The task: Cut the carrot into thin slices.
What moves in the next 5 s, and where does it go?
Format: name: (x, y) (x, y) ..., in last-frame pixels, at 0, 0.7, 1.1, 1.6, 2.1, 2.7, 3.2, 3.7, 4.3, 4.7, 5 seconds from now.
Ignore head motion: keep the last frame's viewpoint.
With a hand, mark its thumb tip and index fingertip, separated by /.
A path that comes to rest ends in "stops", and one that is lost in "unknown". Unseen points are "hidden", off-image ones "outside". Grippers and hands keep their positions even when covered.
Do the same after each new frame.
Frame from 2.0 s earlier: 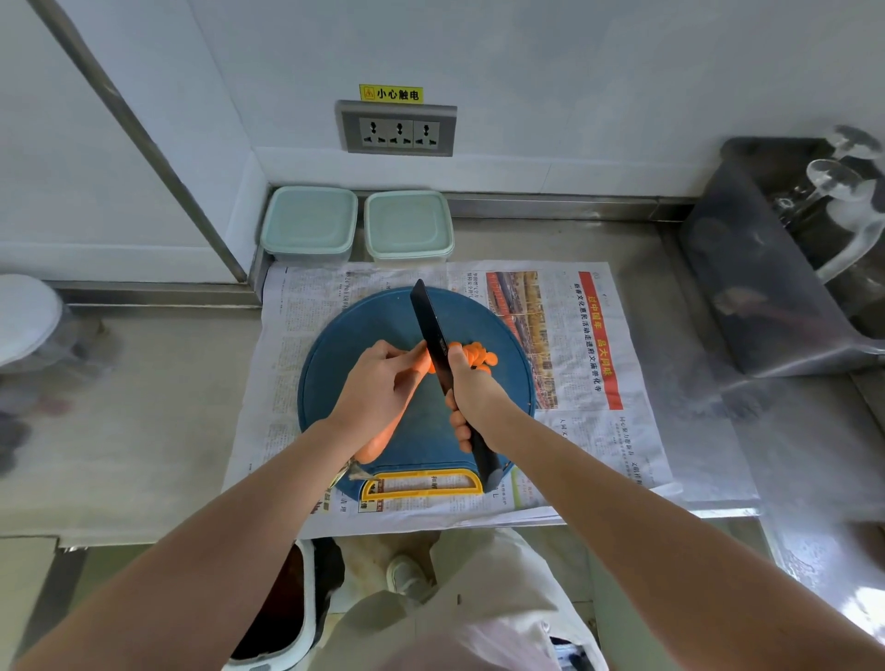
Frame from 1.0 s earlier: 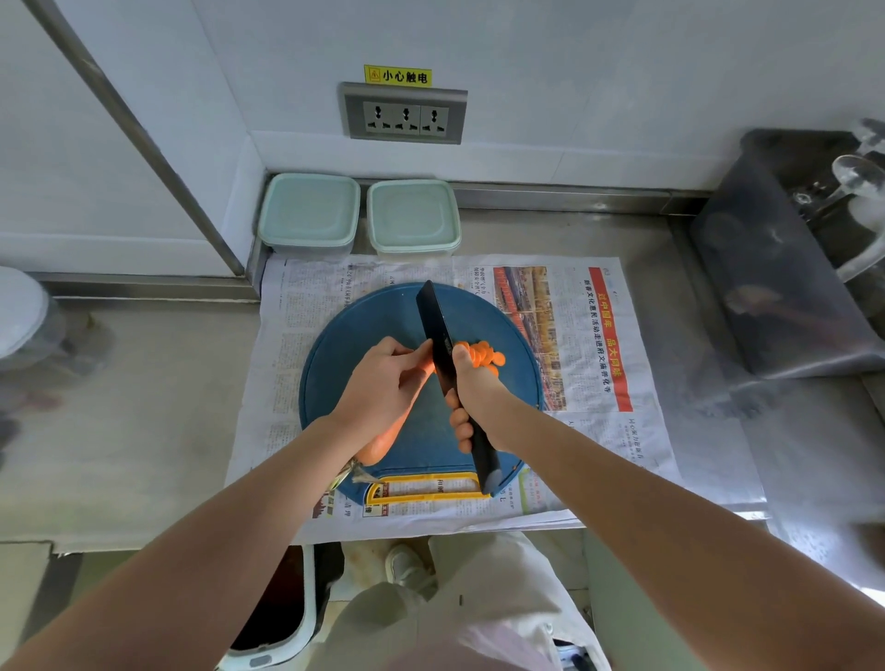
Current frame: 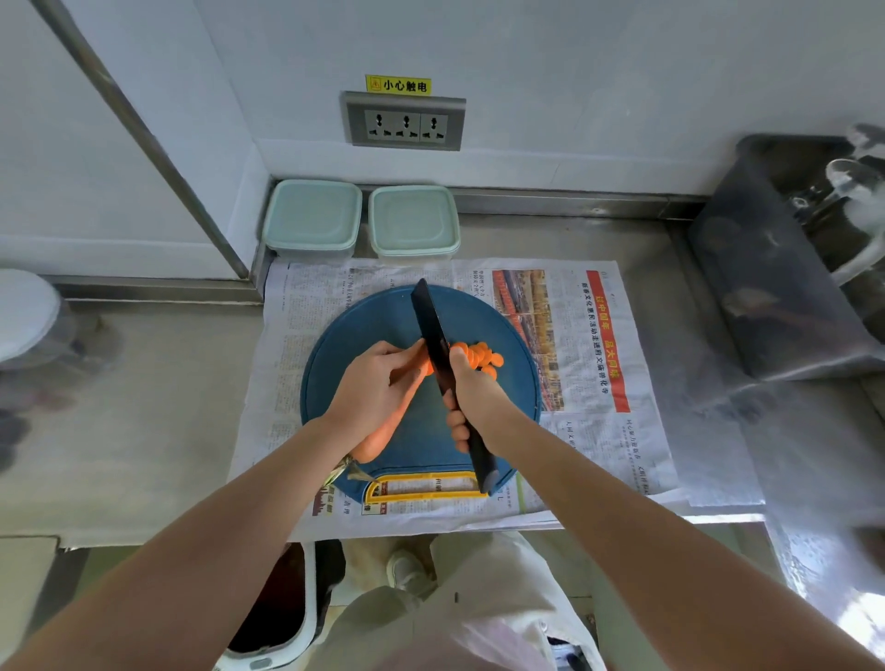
black kitchen knife: (445, 376) (450, 378) (445, 378) (448, 381) (430, 391) (449, 381) (447, 382) (441, 382) (427, 379) (418, 385) (422, 385)
left hand: (419, 364)/(427, 335) (419, 366)/(430, 336) (419, 365)/(428, 337) (423, 367)/(435, 342) (416, 370)/(423, 339) (418, 365)/(427, 339) (418, 365)/(427, 346) (418, 360)/(419, 351) (411, 345)/(411, 367) (409, 355)/(413, 342) (408, 381)/(407, 332)
right hand: (449, 349)/(449, 402) (454, 352)/(453, 402) (450, 351)/(450, 404) (449, 352)/(456, 400) (438, 371)/(427, 422) (454, 348)/(456, 404) (449, 351)/(451, 408) (444, 352)/(447, 403) (427, 353)/(433, 408) (433, 410)/(465, 372) (430, 365)/(411, 402)

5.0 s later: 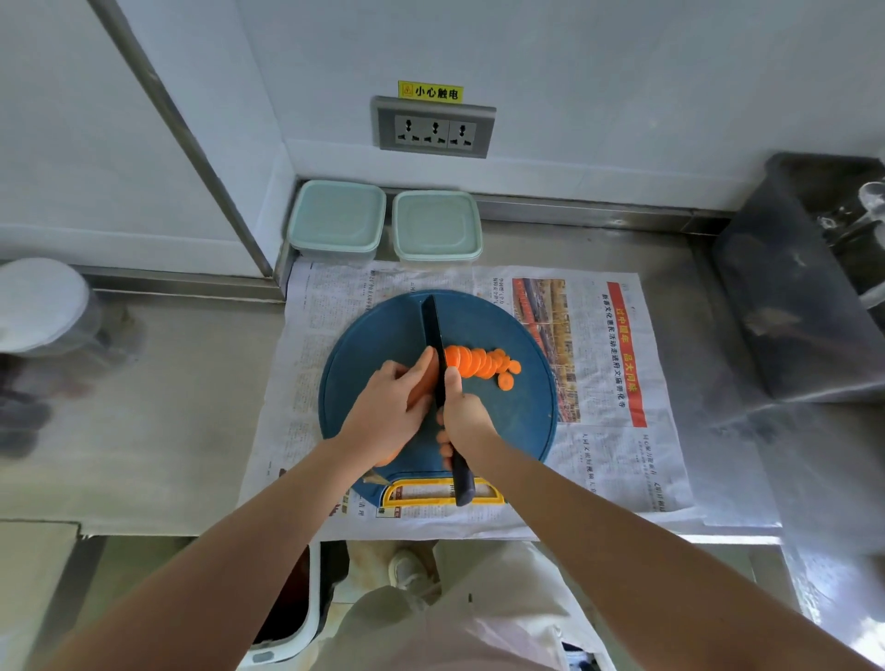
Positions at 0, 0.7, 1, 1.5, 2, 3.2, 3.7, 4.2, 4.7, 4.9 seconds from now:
right hand: (450, 372)/(429, 408) (462, 364)/(452, 422) (461, 364)/(452, 422) (457, 360)/(465, 407) (448, 364)/(448, 416) (455, 362)/(455, 416) (454, 363)/(449, 418) (451, 362)/(447, 419) (453, 362)/(456, 410) (449, 359)/(450, 408)

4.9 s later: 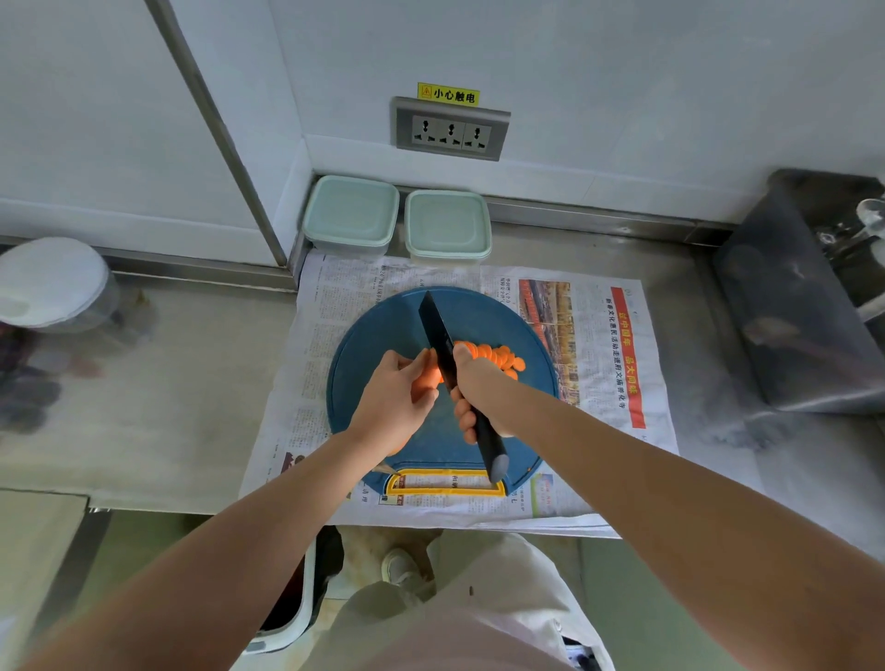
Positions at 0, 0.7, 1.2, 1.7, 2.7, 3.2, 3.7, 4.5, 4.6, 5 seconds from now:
black kitchen knife: (451, 379) (441, 383) (439, 386) (441, 388) (448, 391) (446, 389) (439, 385) (434, 388) (433, 389) (442, 385)
left hand: (437, 379)/(428, 339) (437, 372)/(428, 340) (426, 376)/(416, 338) (418, 383)/(408, 339) (429, 389)/(412, 343) (430, 393)/(409, 356) (426, 390)/(408, 358) stops
right hand: (456, 350)/(457, 395) (445, 357)/(443, 405) (446, 391)/(458, 404) (451, 369)/(437, 405) (459, 366)/(450, 421) (456, 370)/(451, 420) (437, 376)/(445, 422) unknown

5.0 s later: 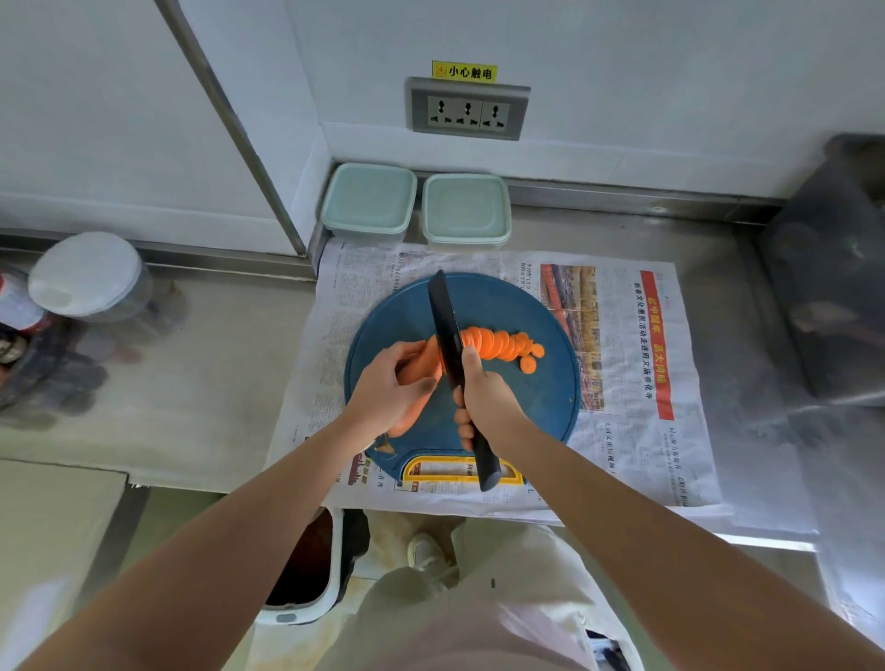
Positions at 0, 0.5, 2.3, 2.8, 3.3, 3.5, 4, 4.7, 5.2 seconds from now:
black kitchen knife: (456, 374) (459, 377) (452, 376) (446, 370) (446, 376) (450, 373) (455, 377) (448, 381) (438, 373)
right hand: (467, 347)/(459, 401) (469, 348)/(460, 402) (452, 347)/(453, 405) (443, 368)/(442, 389) (455, 365)/(441, 404) (462, 345)/(457, 397) (464, 354)/(460, 405) (450, 356)/(452, 416) (438, 354)/(442, 406)

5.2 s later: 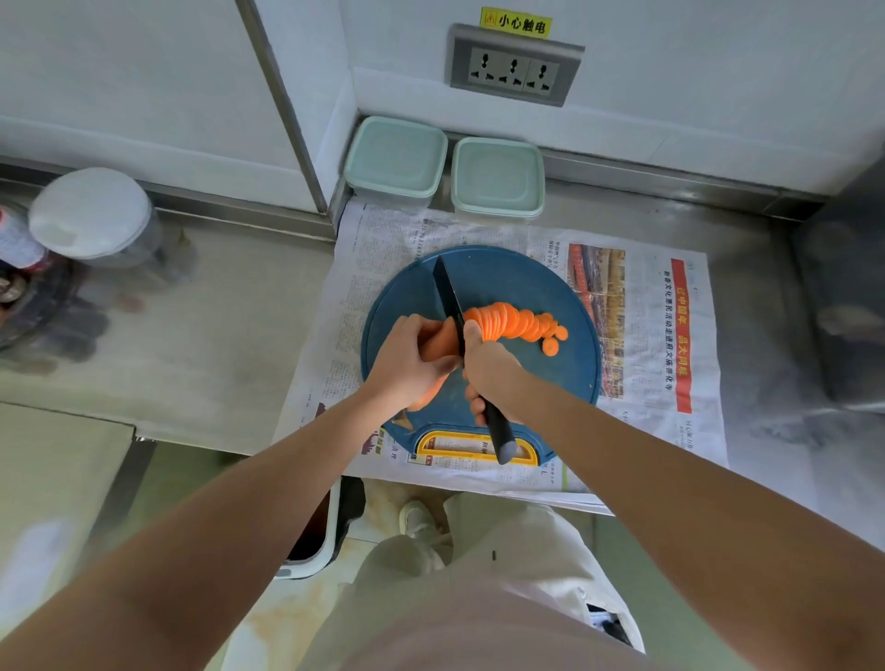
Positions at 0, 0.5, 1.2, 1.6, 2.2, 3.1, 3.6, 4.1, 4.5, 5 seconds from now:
left hand: (464, 354)/(439, 326) (449, 349)/(434, 319) (457, 352)/(430, 322) (460, 359)/(433, 330) (456, 354)/(435, 328) (452, 346)/(430, 321) (455, 349)/(428, 331) (451, 347)/(428, 332) (446, 342)/(430, 328) (442, 339)/(421, 325)
right hand: (464, 329)/(466, 383) (473, 334)/(461, 380) (482, 335)/(475, 390) (471, 356)/(459, 388) (463, 338)/(454, 383) (477, 337)/(474, 393) (466, 345)/(460, 389) (468, 365)/(452, 389) (455, 331)/(454, 378) (460, 339)/(460, 393)

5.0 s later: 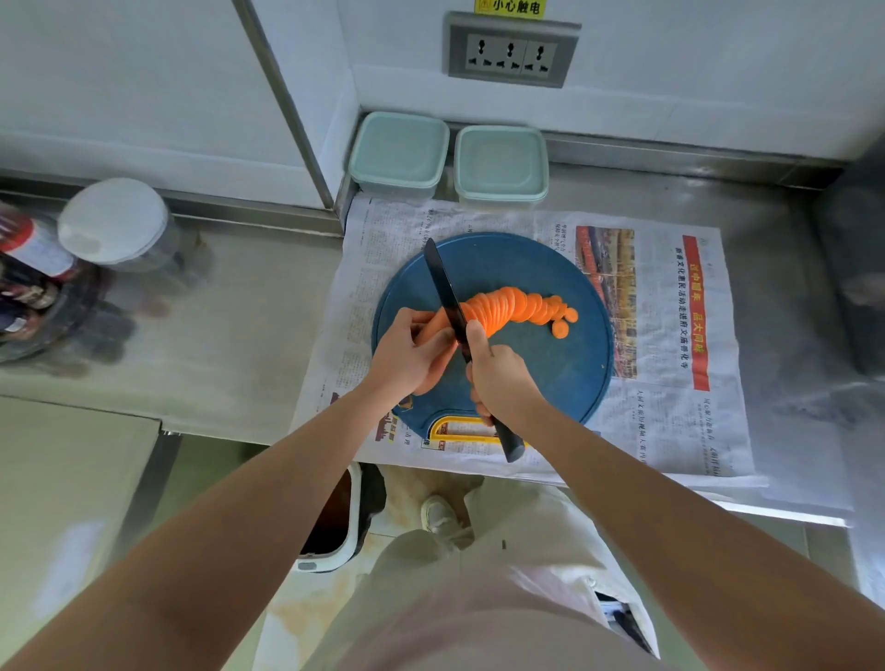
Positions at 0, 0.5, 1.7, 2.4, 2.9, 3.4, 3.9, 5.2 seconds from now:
right hand: (467, 323)/(470, 376) (466, 330)/(469, 378) (459, 319)/(464, 378) (466, 311)/(461, 370) (467, 318)/(472, 372) (474, 343)/(468, 357) (458, 316)/(473, 382) (468, 331)/(472, 382)

